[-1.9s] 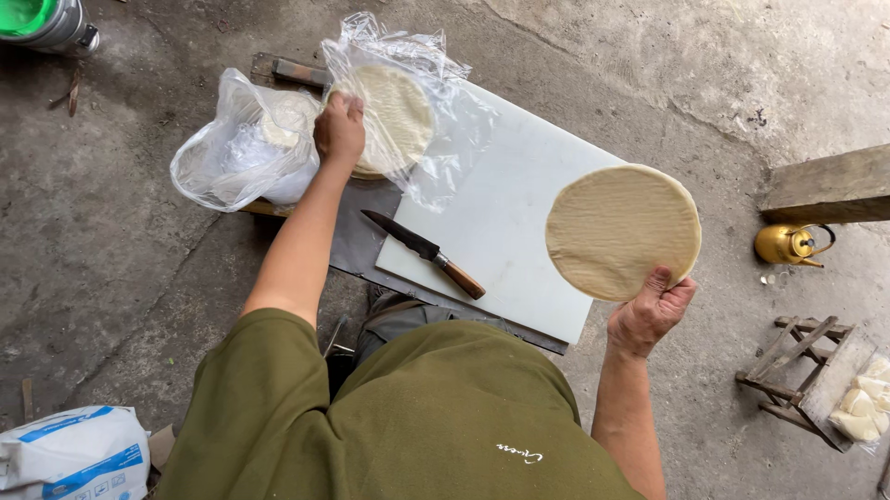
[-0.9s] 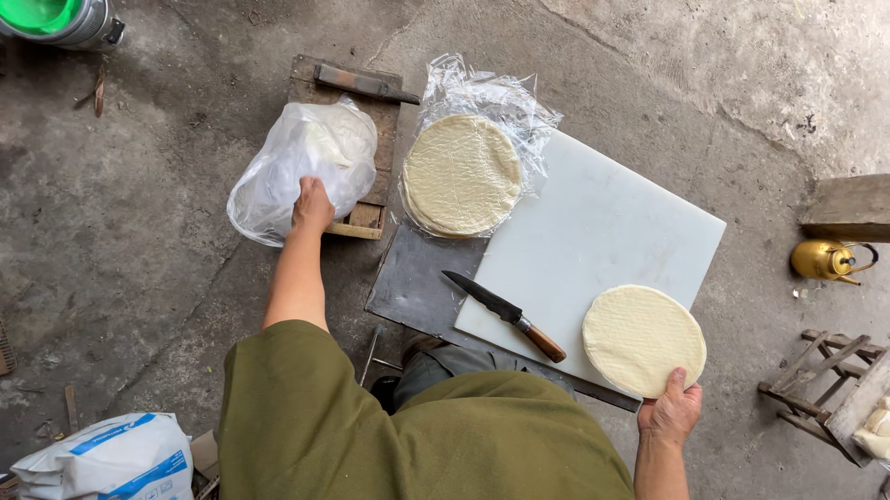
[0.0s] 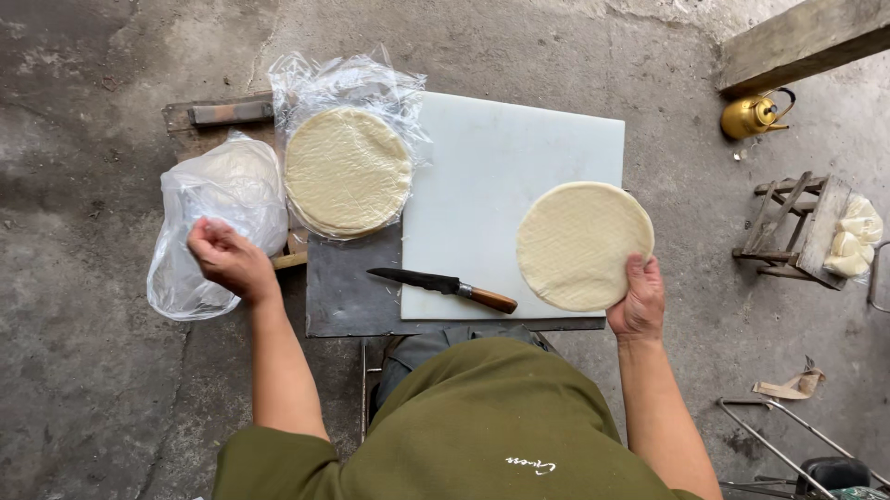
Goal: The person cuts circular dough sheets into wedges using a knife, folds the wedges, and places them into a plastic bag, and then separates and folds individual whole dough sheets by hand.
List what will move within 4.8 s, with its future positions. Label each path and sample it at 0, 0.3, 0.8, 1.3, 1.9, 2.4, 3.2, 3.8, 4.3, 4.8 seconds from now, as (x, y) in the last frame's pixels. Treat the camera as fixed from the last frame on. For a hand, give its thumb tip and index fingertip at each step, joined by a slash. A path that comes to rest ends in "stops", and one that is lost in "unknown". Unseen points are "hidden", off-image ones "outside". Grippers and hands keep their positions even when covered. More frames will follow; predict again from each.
stack of round dough sheets: (584, 246) (537, 280) (580, 292) (603, 293) (595, 287) (597, 293) (601, 294) (573, 298) (588, 305) (571, 305)
left hand: (224, 221)/(213, 217) (502, 261)/(499, 209) (568, 287)/(569, 247) (597, 286)/(603, 247) (579, 303)/(577, 271) (587, 293)/(585, 244) (602, 298)/(596, 249) (554, 297)/(566, 269) (570, 309)/(570, 263) (572, 310)/(556, 262)
right hand: (636, 256)/(630, 245) (579, 247)/(572, 235) (607, 268)/(596, 244) (629, 289)/(649, 265) (630, 268)/(617, 256) (628, 296)/(636, 270) (609, 278)/(616, 248) (609, 283)/(600, 263) (608, 294)/(617, 270) (603, 297)/(625, 272)

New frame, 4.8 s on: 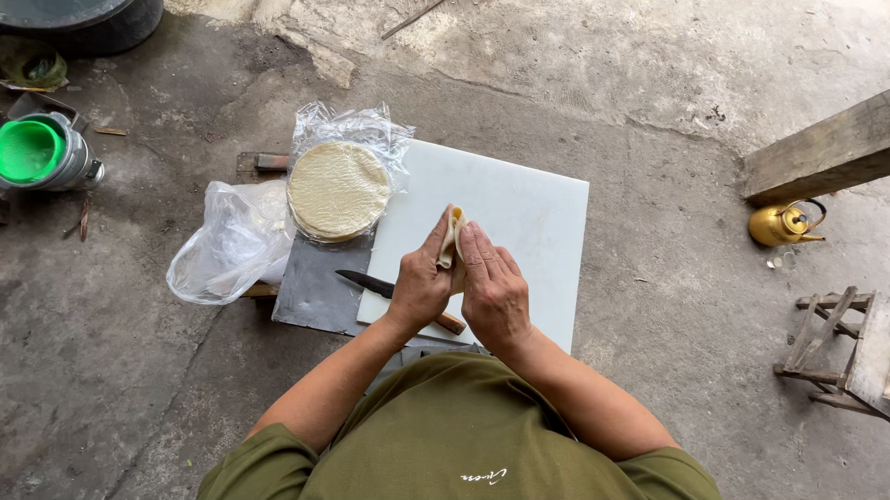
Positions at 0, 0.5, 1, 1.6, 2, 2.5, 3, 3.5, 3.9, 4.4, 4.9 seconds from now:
stack of round dough sheets: (453, 247) (464, 252) (463, 233) (464, 244) (469, 254) (460, 239) (478, 252) (463, 237) (469, 240) (463, 258) (471, 251)
left hand: (465, 264)/(448, 213) (441, 251)/(444, 215) (463, 239)/(456, 194) (459, 246)/(463, 201) (457, 241)/(455, 209) (463, 242)/(456, 205) (459, 249)/(469, 216) (462, 232)/(466, 195) (465, 247)/(475, 208) (444, 240)/(448, 206) (468, 241)/(468, 200)
right hand: (478, 238)/(485, 201) (493, 232)/(487, 201) (481, 239)/(489, 202) (484, 236)/(487, 199) (495, 231)/(487, 210) (479, 242)/(494, 201) (497, 234)/(489, 200) (487, 237)/(490, 201) (483, 240)/(497, 195) (496, 234)/(486, 205) (479, 236)/(494, 196)

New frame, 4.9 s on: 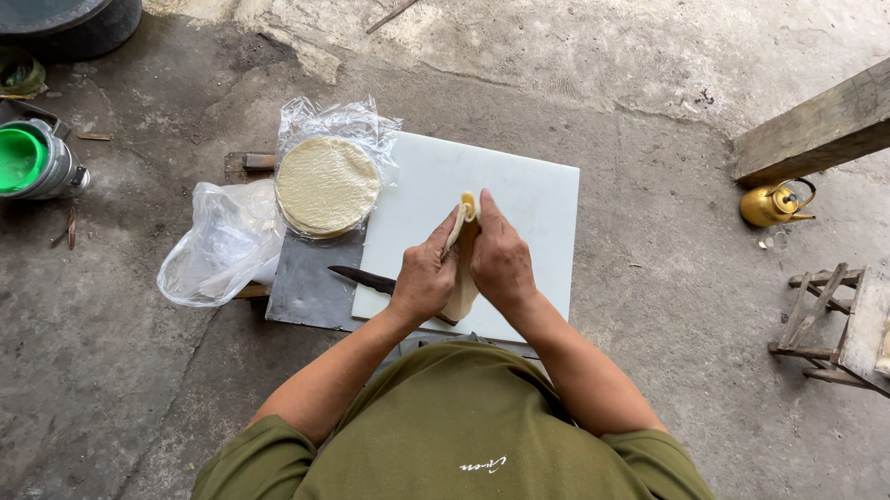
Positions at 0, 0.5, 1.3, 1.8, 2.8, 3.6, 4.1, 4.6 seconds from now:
stack of round dough sheets: (463, 253) (453, 237) (466, 257) (453, 249) (451, 240) (460, 256) (457, 239) (463, 252)
left hand: (460, 242)/(458, 201) (445, 251)/(449, 204) (467, 245)/(468, 206) (449, 250)/(449, 208) (444, 247)/(449, 208) (448, 235)/(448, 206) (452, 251)/(457, 209) (440, 238)/(443, 211)
right hand: (470, 237)/(484, 197) (467, 241)/(472, 197) (473, 241)/(485, 206) (470, 240)/(475, 198) (467, 246)/(475, 205) (481, 234)/(470, 213) (471, 242)/(483, 202) (489, 226)/(479, 201)

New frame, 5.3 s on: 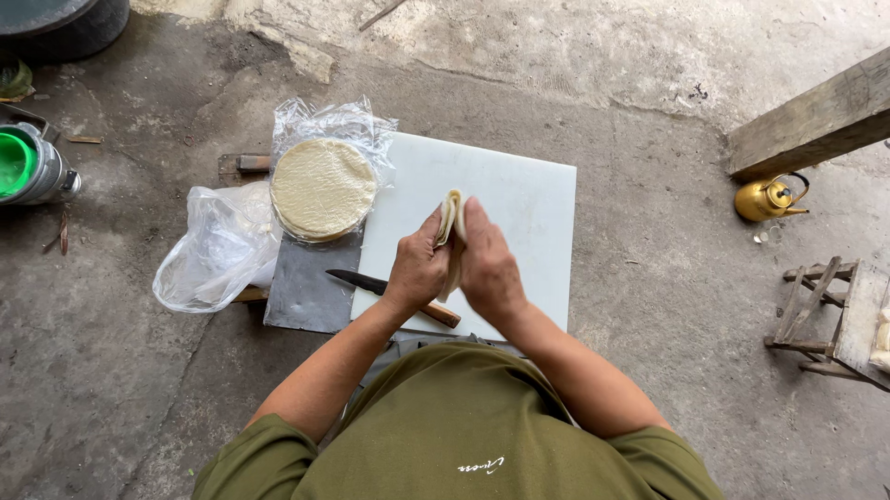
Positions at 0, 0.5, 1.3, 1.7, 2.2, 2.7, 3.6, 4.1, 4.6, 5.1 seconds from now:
stack of round dough sheets: (452, 239) (462, 248) (448, 236) (449, 245) (454, 247) (456, 251) (441, 237) (446, 249) (457, 261) (442, 244)
left hand: (448, 242)/(450, 203) (446, 241)/(448, 214) (442, 246)/(445, 197) (444, 240)/(445, 203) (441, 231)/(441, 199) (453, 247)/(456, 207) (444, 229)/(431, 185) (444, 241)/(444, 205) (446, 242)/(447, 221) (440, 228)/(435, 198)
right hand: (469, 228)/(481, 189) (480, 224)/(472, 188) (463, 231)/(480, 186) (465, 223)/(472, 176) (470, 230)/(462, 200) (464, 238)/(482, 196) (457, 240)/(461, 202) (461, 244)/(466, 204) (483, 228)/(471, 208) (461, 236)/(461, 204)

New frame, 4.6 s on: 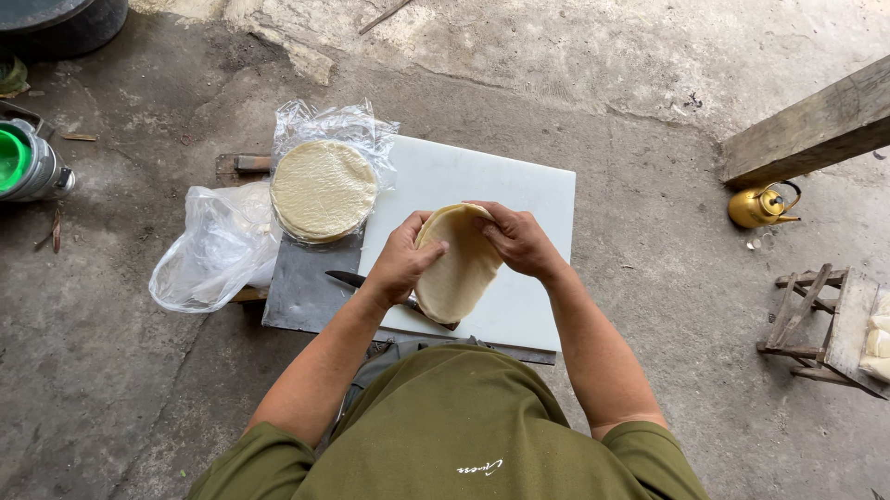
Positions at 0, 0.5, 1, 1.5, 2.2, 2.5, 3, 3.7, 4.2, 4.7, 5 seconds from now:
stack of round dough sheets: (456, 261) (442, 244) (438, 258) (434, 266) (433, 257) (422, 259) (433, 254) (443, 247) (456, 253) (486, 272) (494, 247)
single thin dough sheet: hidden hidden hidden hidden hidden (442, 245) (534, 236) hidden hidden hidden hidden
left hand: (446, 243)/(447, 221) (441, 229)/(436, 198) (427, 247)/(421, 229) (407, 247)/(410, 256) (413, 242)/(417, 251) (408, 239)/(410, 247) (392, 229)/(395, 235) (409, 232)/(407, 229) (448, 240)/(452, 230) (479, 258)/(484, 238) (491, 260)/(492, 211)
right hand: (484, 229)/(472, 208) (461, 236)/(463, 204) (437, 243)/(435, 238) (414, 260)/(420, 250) (421, 248)/(422, 249) (438, 243)/(437, 249) (551, 212)/(552, 211) (479, 248)/(481, 250) (498, 238)/(495, 227) (513, 251)/(511, 243) (493, 244)/(515, 208)

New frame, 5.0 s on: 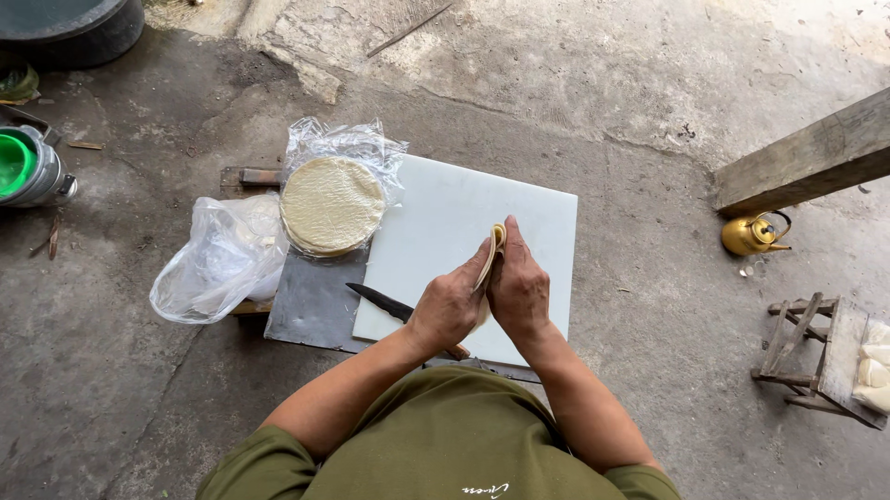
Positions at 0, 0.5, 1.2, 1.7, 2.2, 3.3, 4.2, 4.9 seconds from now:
stack of round dough sheets: (489, 267) (474, 274) (472, 287) (474, 286) (474, 264) (474, 258) (471, 294) (485, 292)
left hand: (486, 279)/(488, 230) (470, 268)/(479, 219) (464, 267)/(465, 252) (449, 263)/(464, 244) (470, 275)/(472, 222) (471, 258)/(472, 220) (455, 270)/(469, 236) (478, 280)/(496, 236)
right hand: (488, 263)/(511, 228) (478, 266)/(501, 229) (506, 257)/(501, 245) (511, 263)/(499, 247) (482, 263)/(511, 219) (490, 262)/(509, 228) (502, 272)/(501, 233) (493, 270)/(517, 237)

